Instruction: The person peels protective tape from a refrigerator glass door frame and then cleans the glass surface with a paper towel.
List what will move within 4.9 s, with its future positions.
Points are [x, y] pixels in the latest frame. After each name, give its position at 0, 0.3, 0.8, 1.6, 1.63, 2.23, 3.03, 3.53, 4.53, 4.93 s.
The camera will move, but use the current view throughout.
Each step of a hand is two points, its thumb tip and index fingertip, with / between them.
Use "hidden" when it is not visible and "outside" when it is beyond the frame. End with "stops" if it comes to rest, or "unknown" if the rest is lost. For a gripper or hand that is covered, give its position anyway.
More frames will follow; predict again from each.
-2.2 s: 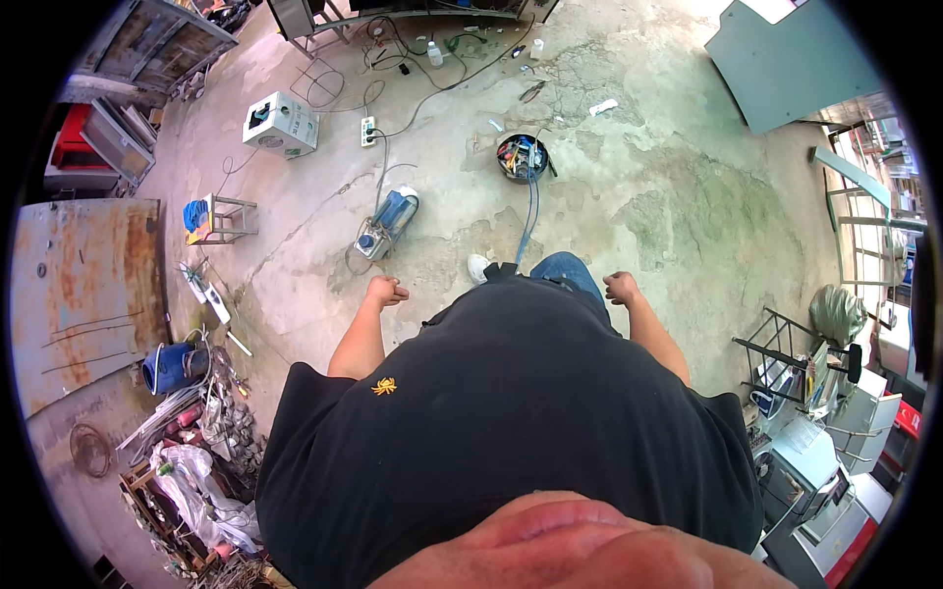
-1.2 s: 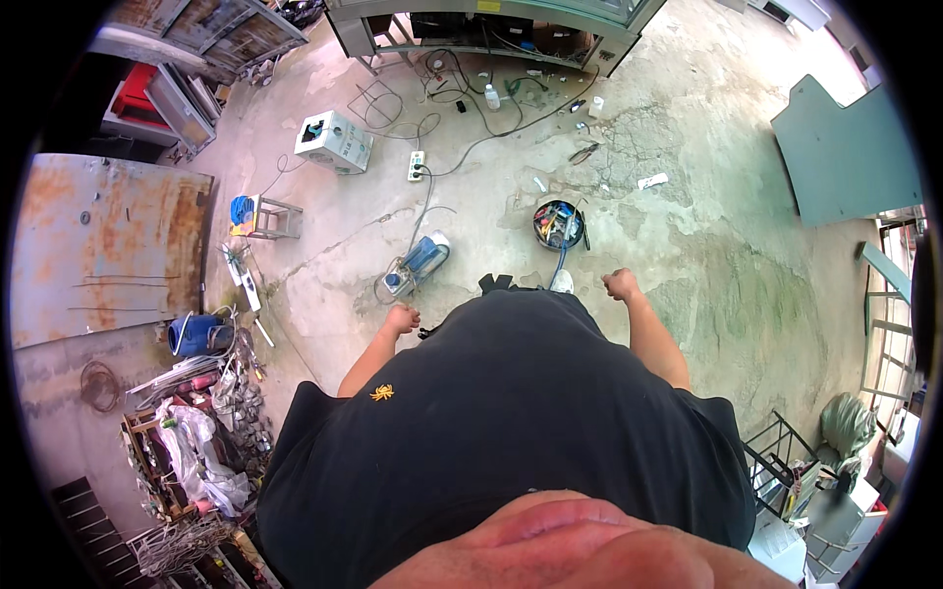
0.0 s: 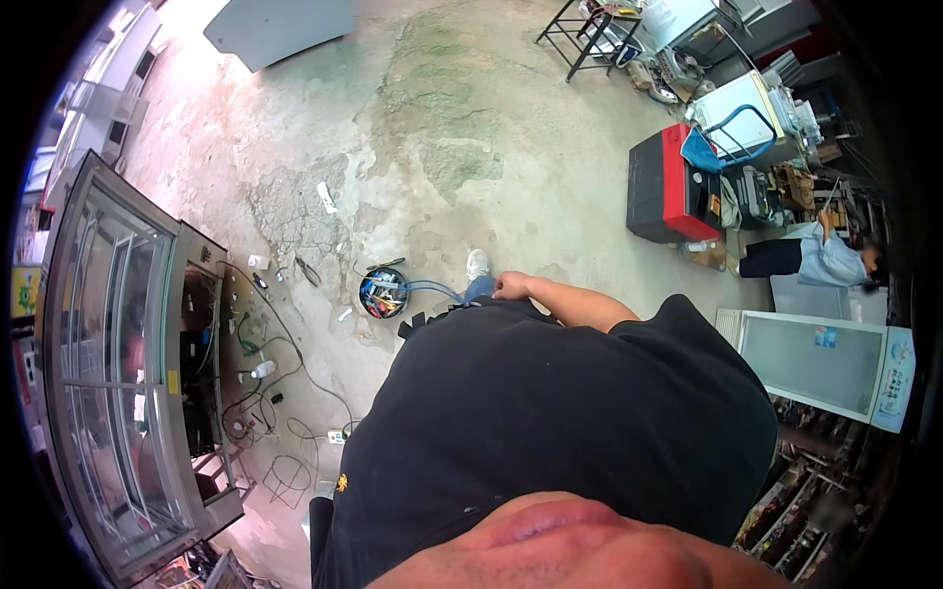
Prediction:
left hand: [362, 376]/[367, 377] [356, 343]/[359, 346] [414, 216]/[410, 223] [599, 161]/[589, 159] [608, 166]/[598, 163] [648, 368]/[639, 360] [592, 520]/[589, 515] [528, 554]/[529, 549] outside outside
right hand: [493, 298]/[494, 295] [495, 291]/[501, 287] [523, 270]/[524, 279] [506, 334]/[492, 330] [507, 328]/[491, 321] [529, 404]/[518, 397] [479, 452]/[476, 442] [406, 530]/[403, 521] [291, 569]/[291, 564] outside/[284, 588]

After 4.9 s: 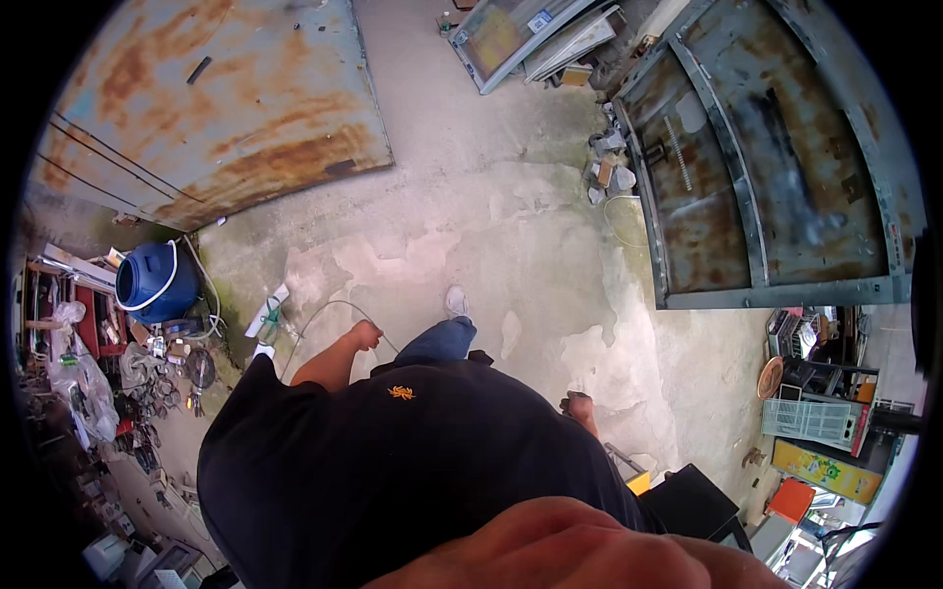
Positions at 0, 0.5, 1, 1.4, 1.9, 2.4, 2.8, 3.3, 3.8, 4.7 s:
left hand: [374, 342]/[375, 334] [382, 171]/[380, 180] [425, 82]/[421, 102] [402, 16]/[408, 31] outside outside outside outside outside outside
right hand: [568, 390]/[565, 392] [547, 187]/[550, 187] [521, 56]/[520, 59] [473, 17]/[476, 20] outside outside outside outside outside outside

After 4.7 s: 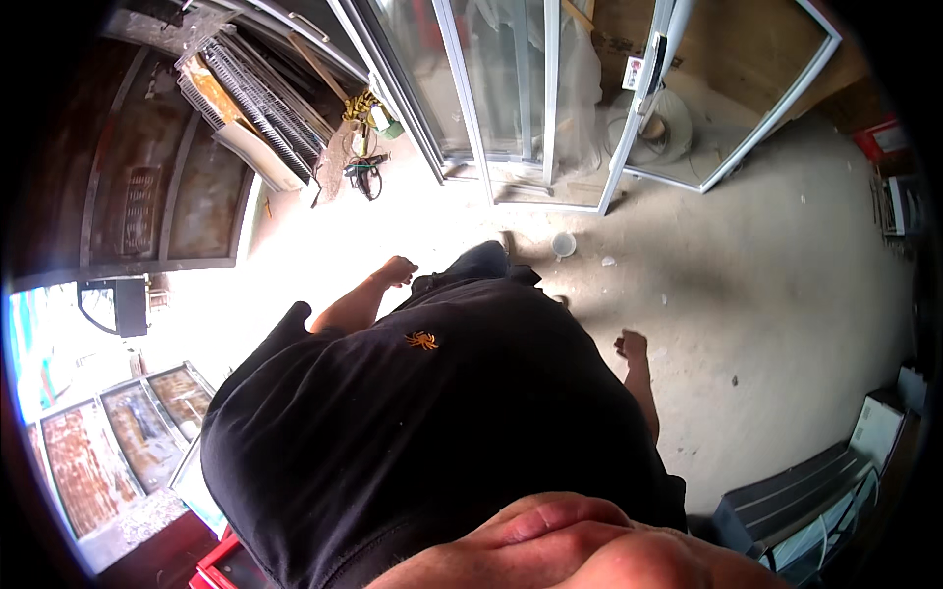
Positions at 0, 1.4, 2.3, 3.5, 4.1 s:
white-framed refrigerator glass door with blue labels: [548, 81] [540, 67] [549, 76] [524, 100] [582, 271]
left hand: [416, 267]/[414, 273] outside outside outside [393, 159]/[414, 159]
right hand: [621, 329]/[618, 332] [587, 355]/[589, 356] [574, 351]/[572, 355] [637, 168]/[669, 158] [598, 87]/[656, 158]

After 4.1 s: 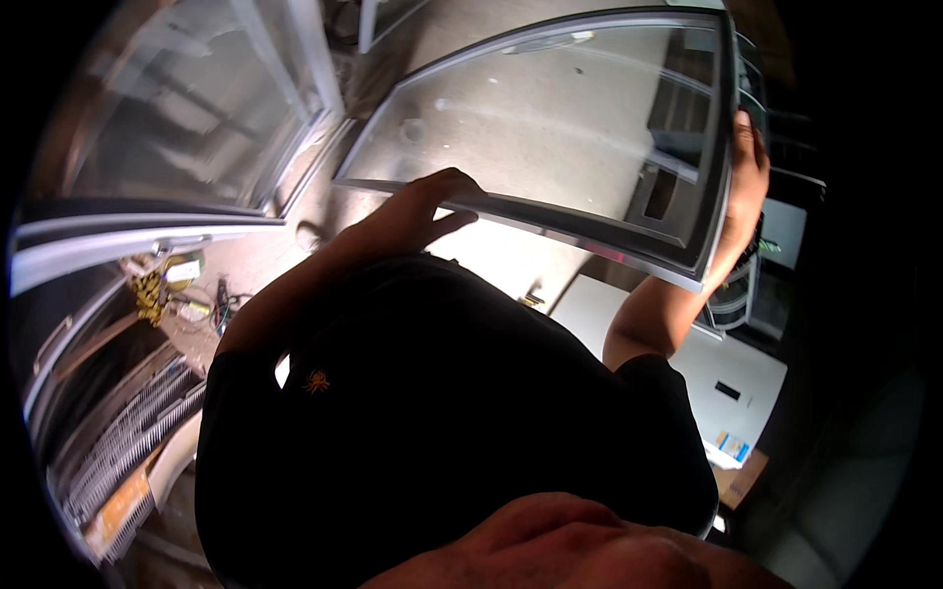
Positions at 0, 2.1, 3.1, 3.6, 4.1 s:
white-framed refrigerator glass door with blue labels: [567, 133] [530, 71] [318, 8] [289, 63] [290, 32]
left hand: [471, 219]/[478, 198] [467, 161]/[468, 122] unknown
right hand: [743, 118]/[728, 112] outside [464, 229]/[469, 233] [476, 236]/[477, 241] [492, 231]/[490, 235]

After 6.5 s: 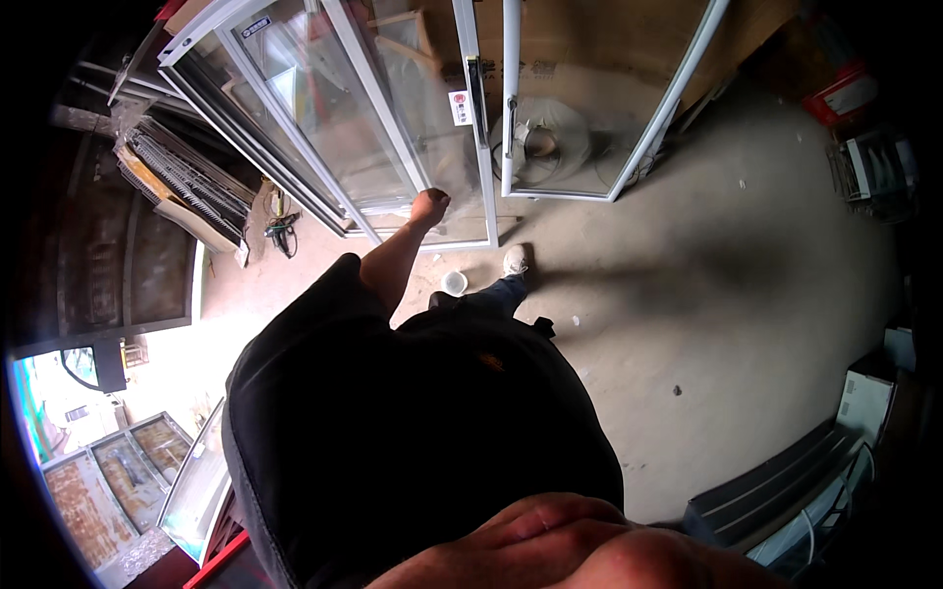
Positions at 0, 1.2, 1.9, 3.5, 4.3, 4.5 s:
left hand: [446, 198]/[444, 202] [454, 123]/[449, 121] [458, 106]/[454, 103] stops
right hand: [596, 380]/[593, 382] [684, 200]/[685, 206] [683, 188]/[683, 192] unknown

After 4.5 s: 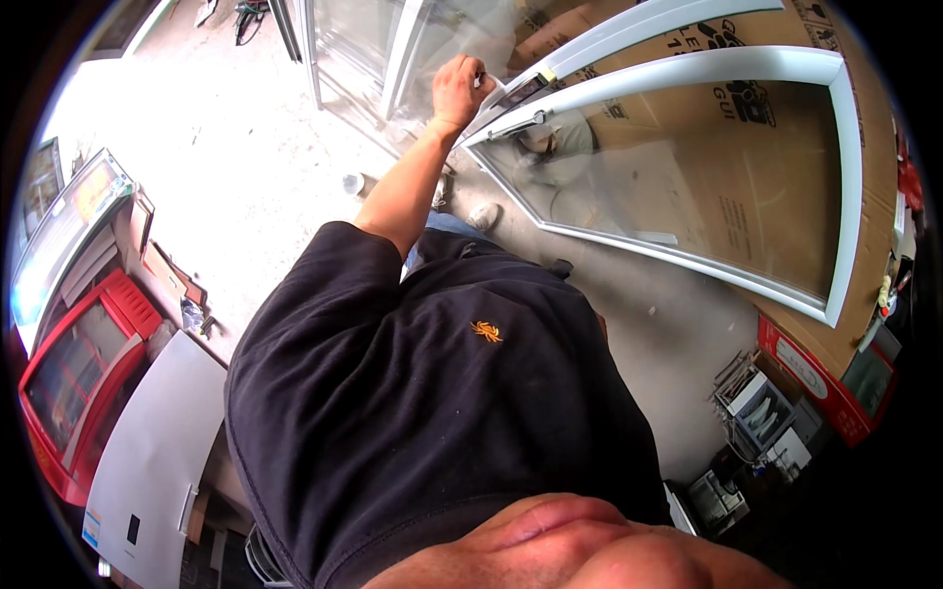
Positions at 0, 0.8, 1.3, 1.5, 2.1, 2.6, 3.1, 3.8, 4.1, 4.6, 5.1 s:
left hand: [487, 78]/[481, 73] [488, 80]/[482, 71] [491, 85]/[482, 80] [487, 87]/[480, 82] [479, 68]/[488, 91] [485, 80]/[493, 86] [483, 88]/[490, 93] [483, 96]/[488, 102] [482, 97]/[487, 103] [483, 89]/[490, 97] [487, 89]/[485, 84]
right hand: [577, 311]/[577, 310] [570, 302]/[572, 299] [540, 80]/[566, 85] [538, 74]/[563, 86] [538, 74]/[561, 90] [538, 75]/[560, 88] stops

